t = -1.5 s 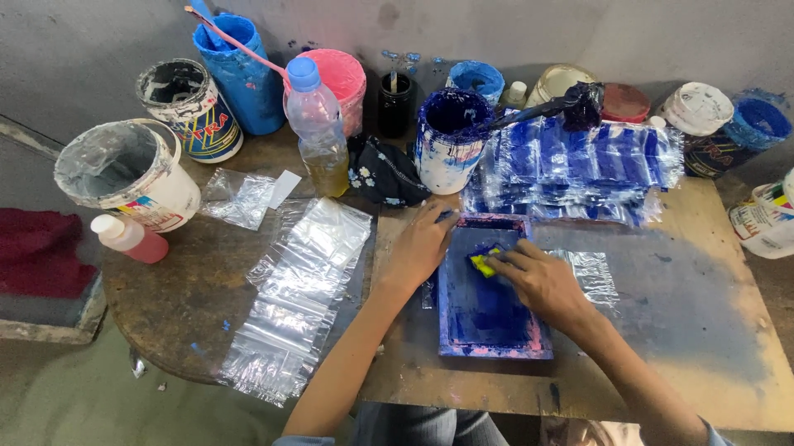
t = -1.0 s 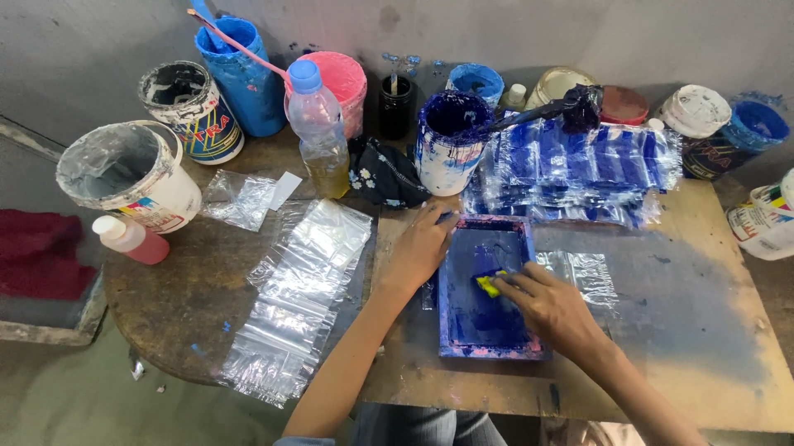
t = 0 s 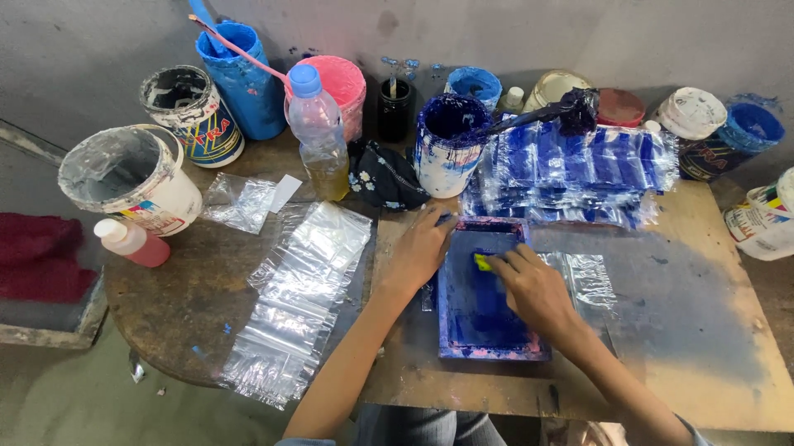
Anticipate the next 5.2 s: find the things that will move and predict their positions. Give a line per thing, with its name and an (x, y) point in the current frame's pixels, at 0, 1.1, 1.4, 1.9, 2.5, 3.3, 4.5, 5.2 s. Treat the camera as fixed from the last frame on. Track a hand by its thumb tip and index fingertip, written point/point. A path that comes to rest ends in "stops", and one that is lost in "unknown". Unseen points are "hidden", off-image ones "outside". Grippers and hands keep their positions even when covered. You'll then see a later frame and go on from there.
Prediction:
small yellow squeegee: (483, 261) (491, 313) (494, 321) (482, 307) (483, 313) (496, 313) (503, 317) (491, 272)
right hand: (504, 271)/(491, 263) (517, 335)/(496, 309) (529, 337)/(500, 316) (496, 305)/(484, 306) (501, 313)/(480, 309) (496, 315)/(500, 303) (503, 320)/(497, 293) (487, 279)/(488, 262)

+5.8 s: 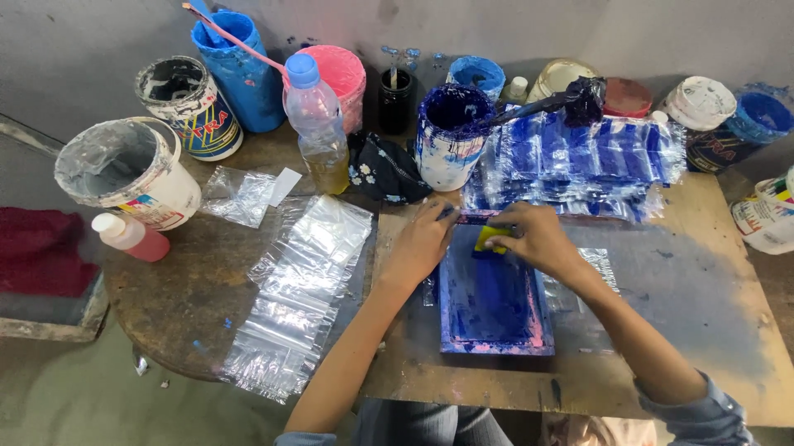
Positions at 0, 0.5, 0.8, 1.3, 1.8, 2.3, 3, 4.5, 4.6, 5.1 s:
small yellow squeegee: (491, 239) (513, 302) (496, 288) (484, 241) (511, 243) (502, 232) (497, 234) (528, 332) (522, 338) (518, 350)
left hand: (453, 226)/(461, 213) (455, 226)/(460, 214) (456, 225)/(462, 214) (453, 227)/(462, 215) (450, 227)/(460, 217) (449, 228)/(459, 214) (454, 226)/(460, 215) (445, 271)/(437, 240) (446, 293)/(429, 267) (465, 312)/(435, 292)
right hand: (491, 245)/(487, 226) (514, 313)/(502, 294) (499, 294)/(492, 279) (485, 242)/(479, 226) (509, 244)/(506, 223) (511, 236)/(509, 221) (518, 241)/(509, 237) (547, 334)/(525, 327) (541, 341)/(520, 334) (536, 363)/(514, 350)

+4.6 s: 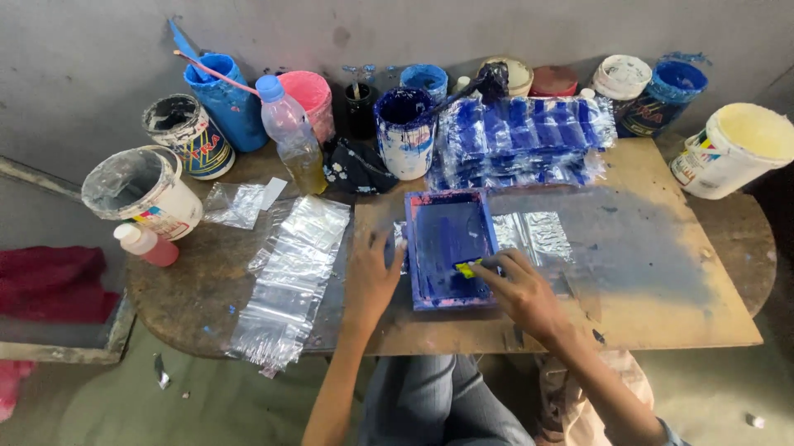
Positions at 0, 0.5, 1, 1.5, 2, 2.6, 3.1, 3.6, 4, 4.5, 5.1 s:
small yellow squeegee: (466, 269) (468, 283) (479, 288) (479, 288) (479, 288) (432, 285) (348, 290) (320, 293) (310, 287) (395, 277) (509, 275)
blue screen printing frame: (452, 249) (451, 243) (455, 243) (455, 238) (455, 235) (408, 231) (328, 242) (306, 248) (295, 244) (379, 226) (486, 233)
left hand: (404, 243)/(392, 227) (425, 261)/(402, 252) (424, 271)/(408, 252) (422, 267)/(412, 252) (420, 266)/(409, 250) (383, 271)/(374, 258) (296, 280)/(289, 265) (270, 283)/(261, 274) (258, 274)/(253, 260) (342, 260)/(332, 248) (446, 256)/(435, 241)
right hand: (489, 276)/(468, 270) (490, 299)/(468, 287) (519, 238)/(521, 217) (517, 244)/(517, 219) (518, 243)/(517, 219) (517, 244)/(519, 220) (517, 244)/(519, 220) (518, 242)/(520, 219) (518, 242)/(520, 217) (517, 241)/(516, 218) (524, 250)/(528, 221)

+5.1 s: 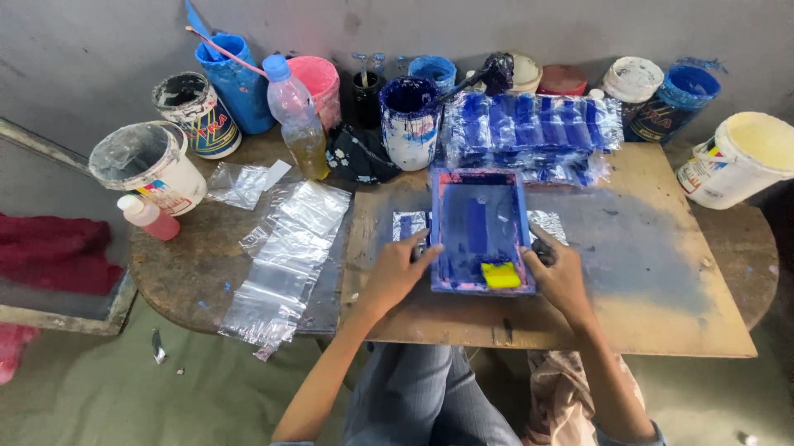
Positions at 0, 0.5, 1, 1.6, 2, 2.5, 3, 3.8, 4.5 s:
small yellow squeegee: (500, 274) (503, 280) (538, 266) (538, 265) (501, 278) stops
blue screen printing frame: (481, 232) (483, 233) (513, 217) (511, 216) (477, 234) stops
left hand: (438, 251)/(429, 237) (374, 171)/(368, 163) (368, 175)/(374, 163) (354, 180)/(373, 162) (355, 195)/(369, 164) (370, 177)/(371, 169) (372, 177)/(371, 166) (415, 185)/(413, 158) (438, 219)/(440, 181)
right hand: (518, 251)/(524, 222) (516, 260)/(522, 227) (558, 241)/(559, 228) (554, 240)/(555, 226) (516, 250)/(522, 226) (520, 251)/(524, 230) (519, 250)/(525, 233) (518, 277)/(521, 233) (521, 293)/(511, 275)

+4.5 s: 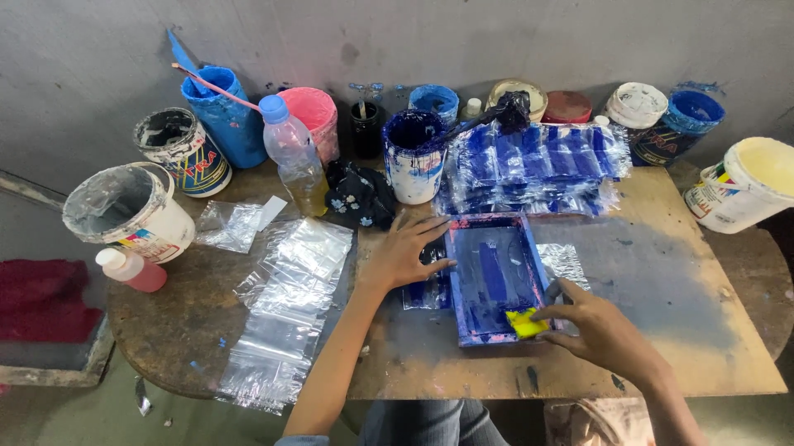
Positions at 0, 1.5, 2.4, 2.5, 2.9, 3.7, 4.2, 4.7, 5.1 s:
small yellow squeegee: (526, 322) (488, 225) (492, 281) (494, 288) (504, 311) (489, 294) (516, 314) (492, 239) (480, 269)
right hand: (546, 341)/(534, 320) (499, 232)/(496, 226) (507, 285)/(496, 284) (509, 293)/(500, 290) (521, 325)/(501, 307) (503, 297)/(491, 296) (536, 308)/(525, 315) (500, 249)/(493, 243) (498, 271)/(483, 273)

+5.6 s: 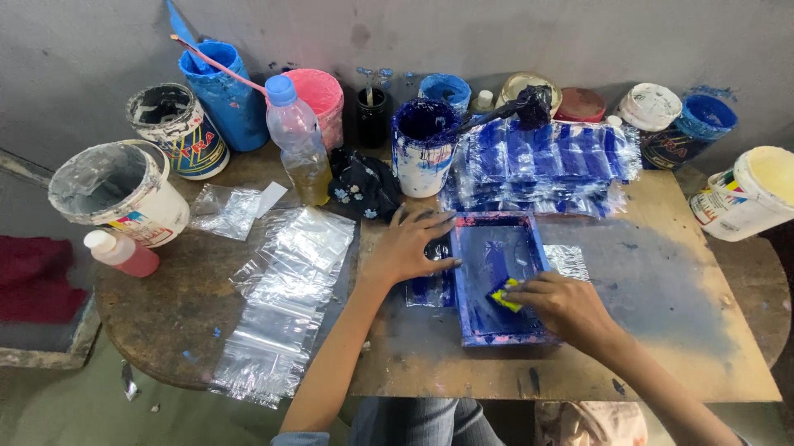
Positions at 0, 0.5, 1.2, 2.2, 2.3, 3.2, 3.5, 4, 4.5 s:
small yellow squeegee: (506, 295) (512, 268) (497, 285) (504, 245) (508, 256) (484, 311) (502, 276) (497, 232) (491, 236)
right hand: (528, 298)/(510, 298) (523, 278)/(514, 275) (516, 291)/(500, 289) (524, 253)/(510, 252) (530, 265)/(515, 262) (488, 325)/(486, 304) (501, 285)/(504, 276) (507, 230)/(499, 225) (503, 239)/(493, 237)

